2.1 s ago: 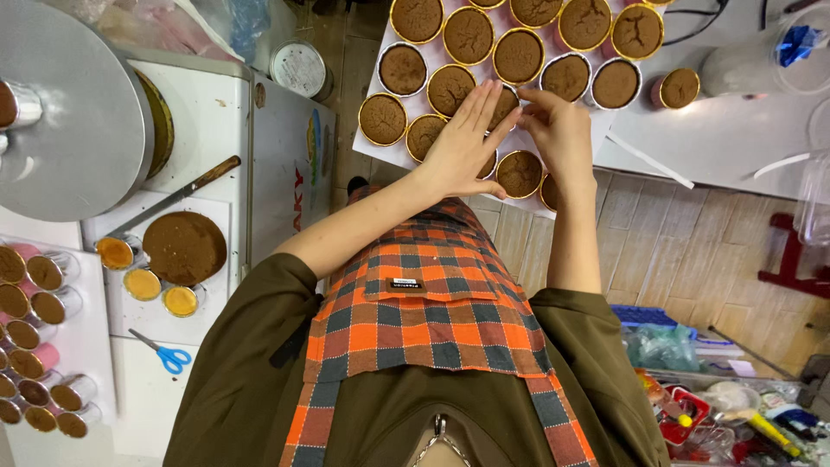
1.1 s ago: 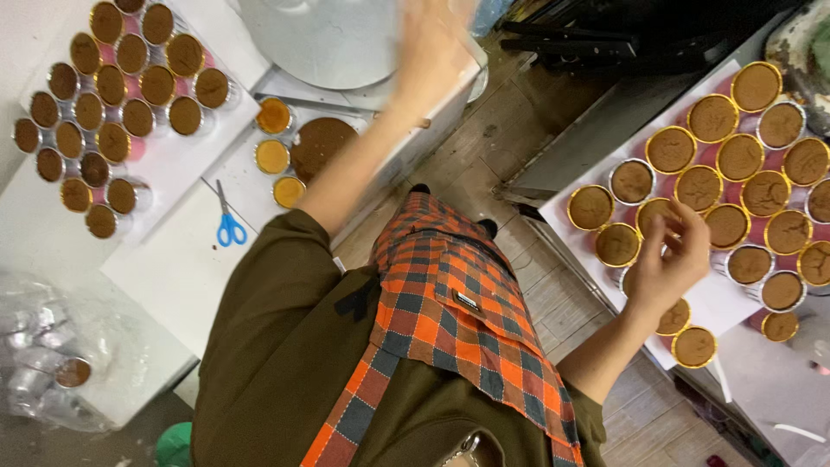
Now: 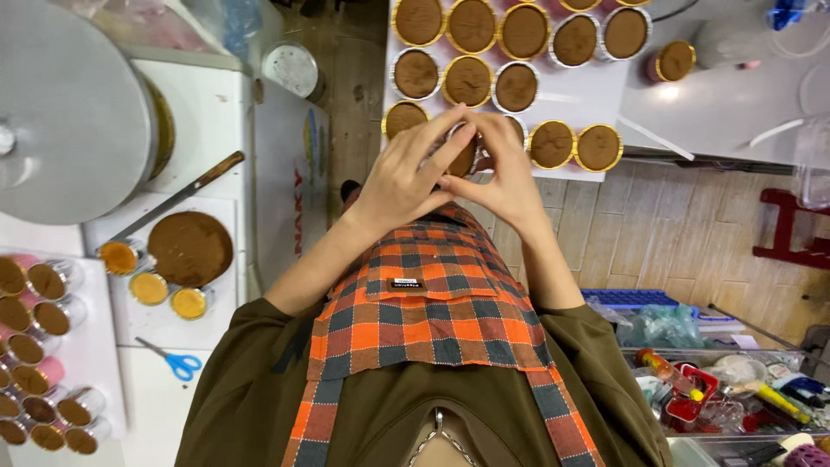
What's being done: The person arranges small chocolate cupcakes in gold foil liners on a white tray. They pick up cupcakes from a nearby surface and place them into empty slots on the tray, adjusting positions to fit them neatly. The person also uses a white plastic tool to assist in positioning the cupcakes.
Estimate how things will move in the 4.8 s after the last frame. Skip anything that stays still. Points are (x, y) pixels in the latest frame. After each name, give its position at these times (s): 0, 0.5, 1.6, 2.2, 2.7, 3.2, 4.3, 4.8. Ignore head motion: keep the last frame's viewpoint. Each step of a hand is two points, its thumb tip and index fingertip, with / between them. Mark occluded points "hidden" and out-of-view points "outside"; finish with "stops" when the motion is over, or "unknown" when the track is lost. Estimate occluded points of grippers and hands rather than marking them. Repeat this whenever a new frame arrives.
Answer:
dark chocolate cupcake in silver foil cup: (458, 150) (605, 92) (608, 91) (611, 92) (608, 97) (603, 92) (574, 91) (557, 95)
white tray of cupcakes: (512, 45) (562, 49) (574, 51) (576, 48) (587, 40) (606, 34) (630, 79) (630, 79)
left hand: (463, 190)/(466, 124) (454, 162)/(425, 112) (437, 163)/(406, 125) (435, 166)/(401, 128) (439, 167)/(405, 127) (438, 160)/(402, 122) (426, 164)/(389, 126) (214, 108)/(170, 98)
right hand: (446, 182)/(467, 110) (568, 118)/(607, 73) (566, 115)/(618, 78) (571, 119)/(623, 70) (550, 162)/(581, 95) (609, 83)/(620, 89) (556, 111)/(561, 72) (552, 113)/(557, 76)

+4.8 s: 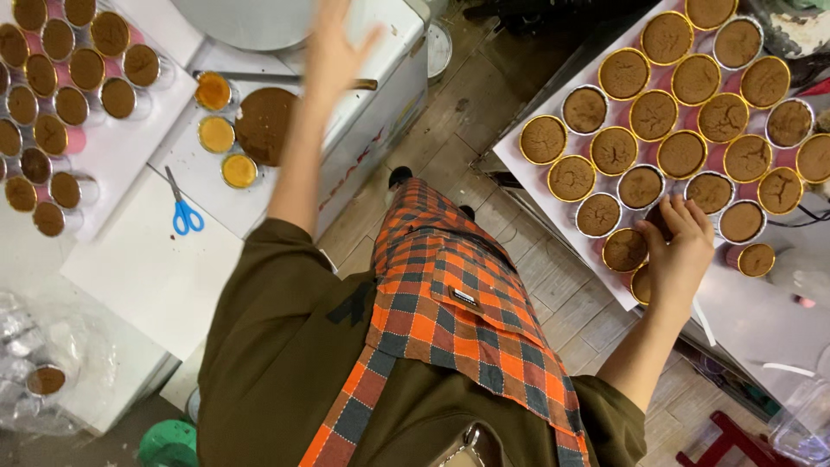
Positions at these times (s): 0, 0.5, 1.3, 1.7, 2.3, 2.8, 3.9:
dark chocolate cupcake in silver foil cup: (665, 218) (719, 253) stops
chocolate cupcake in silver foil cup: hidden outside (537, 236) (593, 276) (649, 252) stops
white tray of cupcakes: (681, 149) (681, 149) (681, 149) (681, 149) (681, 149) (681, 149) (665, 193)
left hand: (379, 31)/outside outside (521, 248)/(576, 222) (567, 299)/(616, 263) (525, 259)/(538, 242) (525, 217)/(528, 203) (524, 202)/(521, 189)
right hand: (639, 227)/(665, 202) (605, 236)/(620, 223) (530, 221)/(539, 204) (594, 281)/(622, 268) (657, 252)/(667, 249) (661, 253)/(670, 246) (623, 266)/(652, 239)

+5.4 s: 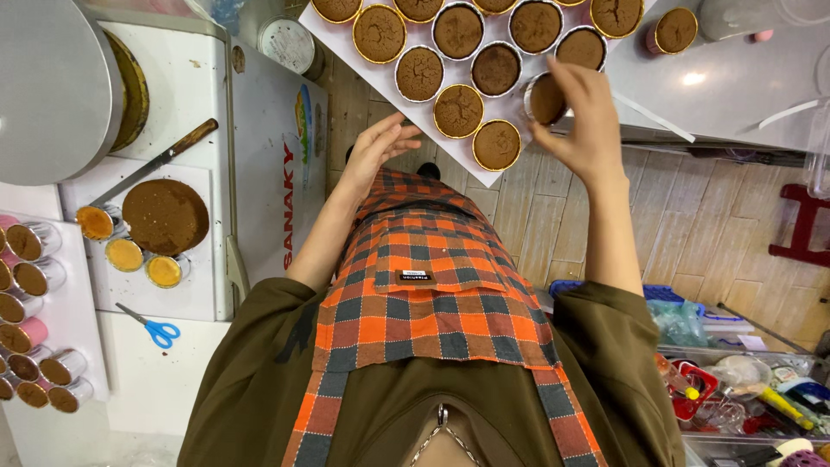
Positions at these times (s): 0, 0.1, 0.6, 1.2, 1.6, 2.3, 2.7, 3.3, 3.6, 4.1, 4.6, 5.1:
chocolate cupcake in silver foil cup: (547, 99) (573, 93) (526, 93) (517, 97) (512, 97) (515, 97) (512, 96) (513, 94) (568, 111) (428, 194) (419, 163) (476, 200)
white tray of cupcakes: (473, 32) (472, 32) (466, 33) (475, 20) (476, 21) (478, 12) (477, 8) (479, 12) (474, 33) stops
left hand: (396, 126)/(402, 112) (394, 125)/(401, 110) (394, 123)/(398, 109) (396, 125)/(400, 110) (397, 126)/(401, 110) (398, 126)/(409, 112) (394, 123)/(407, 112) (393, 124)/(407, 112) (400, 140)/(410, 140) (405, 153)/(457, 162) (384, 136)/(440, 139) (447, 177)/(464, 166)
right hand: (536, 126)/(556, 62) (555, 117)/(592, 60) (519, 122)/(529, 62) (513, 128)/(510, 70) (498, 127)/(504, 75) (502, 126)/(503, 76) (499, 132)/(524, 62) (504, 125)/(516, 56) (546, 132)/(580, 76) (496, 190)/(519, 139) (485, 177)/(510, 124) (450, 201)/(488, 158)

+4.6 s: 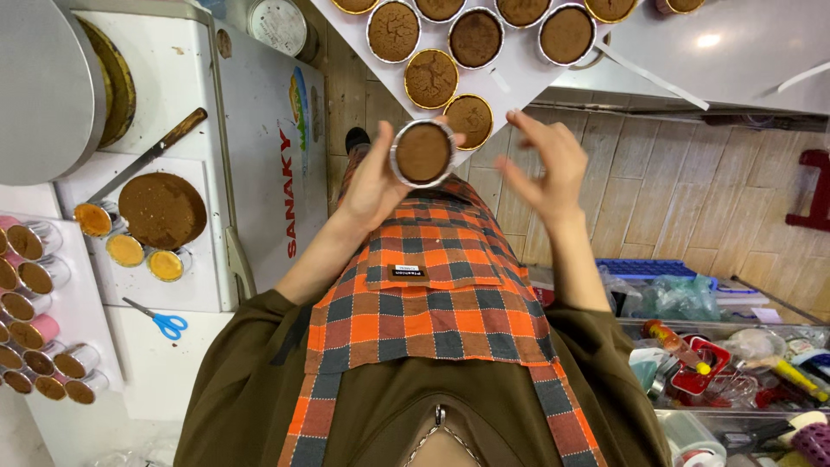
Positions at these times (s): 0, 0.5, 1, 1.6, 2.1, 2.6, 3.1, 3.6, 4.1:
chocolate cupcake in silver foil cup: (423, 153) (482, 189) (580, 123) (484, 141) (478, 166) (477, 147) (501, 137) (528, 90) (516, 87)
left hand: (385, 126)/(443, 128) (452, 166)/(469, 155) (434, 149)/(464, 148) (454, 157)/(475, 106) (440, 186)/(476, 120) (467, 185)/(470, 109) (488, 182)/(482, 103) (402, 133)/(395, 90) (401, 133)/(402, 99)
right hand: (492, 165)/(516, 109) (455, 192)/(493, 144) (637, 123)/(569, 84) (463, 187)/(504, 131) (469, 182)/(478, 164) (499, 209)/(563, 115) (519, 149)/(535, 110) (504, 112)/(522, 87) (495, 110)/(509, 83)

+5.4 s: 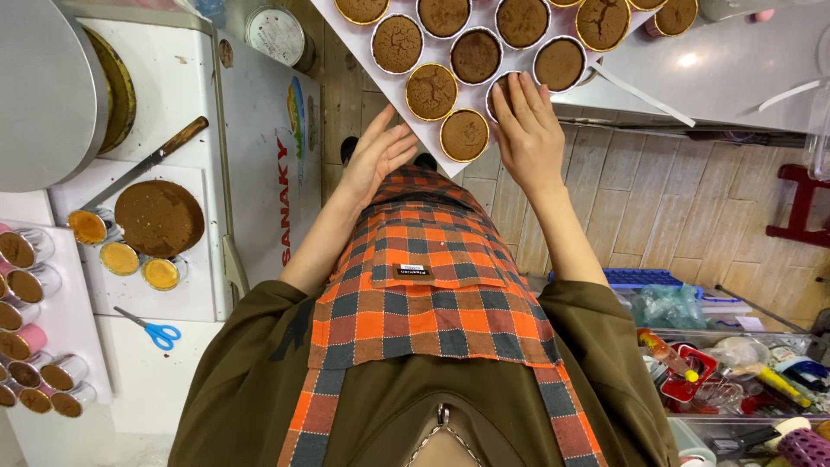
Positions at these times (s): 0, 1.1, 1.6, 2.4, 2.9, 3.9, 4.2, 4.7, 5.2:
chocolate cupcake in silver foil cup: (510, 100) (521, 93) (516, 94) (512, 95) (610, 51) stops
white tray of cupcakes: (480, 23) (481, 27) (479, 29) (478, 25) (477, 13) outside (504, 24) (486, 36) outside
left hand: (395, 128)/(394, 106) (396, 131)/(397, 109) (397, 131)/(397, 109) (398, 132)/(398, 111) (396, 130)/(397, 109) (397, 125)/(391, 104) (410, 143)/(414, 123) (404, 135)/(413, 126) (373, 137)/(392, 145)
right hand: (495, 124)/(496, 87) (517, 117)/(504, 93) (505, 124)/(497, 97) (494, 107)/(502, 69) (495, 116)/(549, 45) outside/(717, 454) outside outside (583, 128)/(600, 119)

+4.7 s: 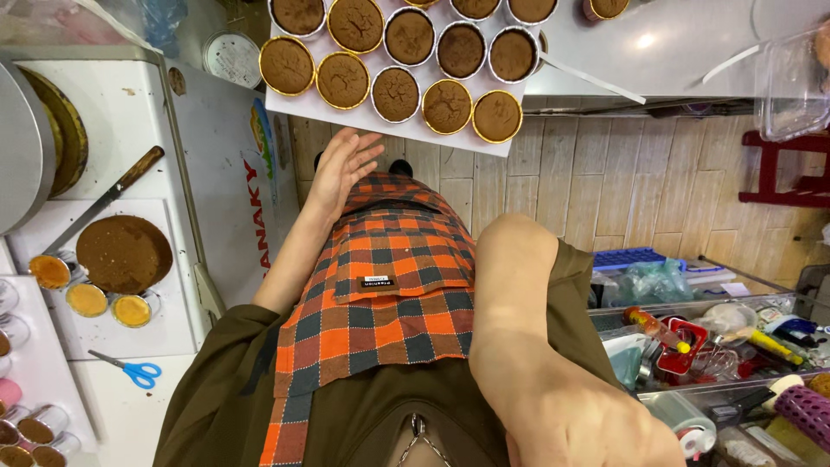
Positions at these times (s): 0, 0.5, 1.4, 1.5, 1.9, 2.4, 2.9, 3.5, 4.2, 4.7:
white tray of cupcakes: (412, 32) outside stops
chocolate cupcake in gold-rimmed pink cup: hidden outside outside outside (96, 41) outside (5, 147) stops
chocolate cupcake in gold-rimmed pink cup: hidden outside outside outside outside outside (44, 113) outside hidden hidden
chocolate cupcake in gold-rimmed pink cup: outside outside outside outside outside outside outside outside (473, 10) outside
chocolate cupcake in silver foil cup: (532, 5) (532, 5) (532, 5) (532, 5) (532, 5) (532, 5) (532, 5) (532, 5) (619, 8) (560, 12)
left hand: (351, 138)/(362, 129) (316, 143)/(339, 149) outside outside (66, 47)/(80, 61) outside outside (373, 67)/(366, 50) (445, 5)/(434, 6) (475, 2)/(468, 17)
right hand: (629, 460)/(617, 446) (509, 112)/(522, 101) (575, 81)/(580, 69) (552, 62)/(557, 48) outside (372, 11)/outside (82, 149)/(29, 82) outside (631, 4)/(626, 26) outside/(562, 22)

